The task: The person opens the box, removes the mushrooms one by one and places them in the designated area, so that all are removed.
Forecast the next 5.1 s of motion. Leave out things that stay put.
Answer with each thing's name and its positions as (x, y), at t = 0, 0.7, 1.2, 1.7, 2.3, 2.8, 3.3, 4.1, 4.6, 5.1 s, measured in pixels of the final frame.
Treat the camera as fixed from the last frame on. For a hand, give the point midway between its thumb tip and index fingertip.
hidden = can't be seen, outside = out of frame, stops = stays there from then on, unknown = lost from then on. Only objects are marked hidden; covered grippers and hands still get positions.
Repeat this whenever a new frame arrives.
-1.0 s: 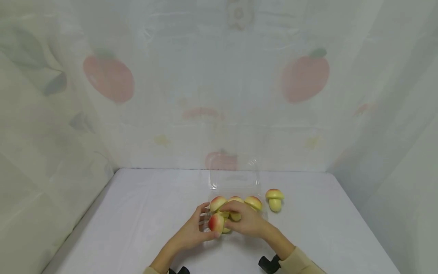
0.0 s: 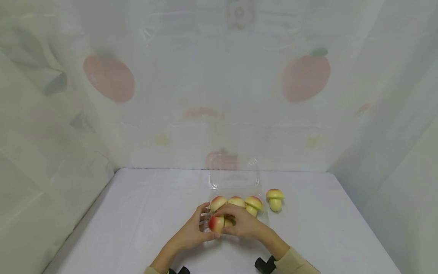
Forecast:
yellow toy mushroom with red cap: (220, 224) (220, 224) (222, 222) (228, 220) (239, 215) (248, 213) (260, 209) (279, 199) (289, 195) (294, 194)
right hand: (213, 225) (212, 224) (215, 221) (222, 216) (234, 212) (244, 210) (256, 205) (279, 197) (288, 192) (293, 189)

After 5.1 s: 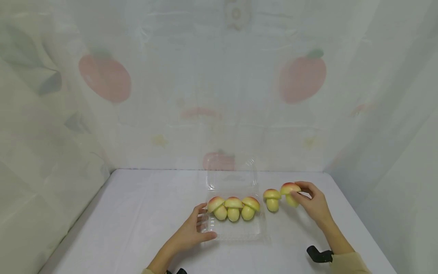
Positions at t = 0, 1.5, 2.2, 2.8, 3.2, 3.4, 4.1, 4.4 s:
right hand: (290, 189) (289, 195) (292, 193) (287, 191) (282, 192) (278, 193) (265, 197) (260, 197)

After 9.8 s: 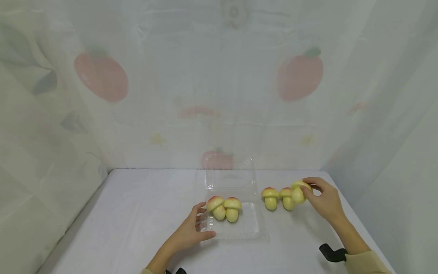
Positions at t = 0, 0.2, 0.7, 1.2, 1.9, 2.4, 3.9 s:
right hand: (299, 186) (302, 185) (305, 185) (305, 189) (302, 194) (301, 195) (286, 193)

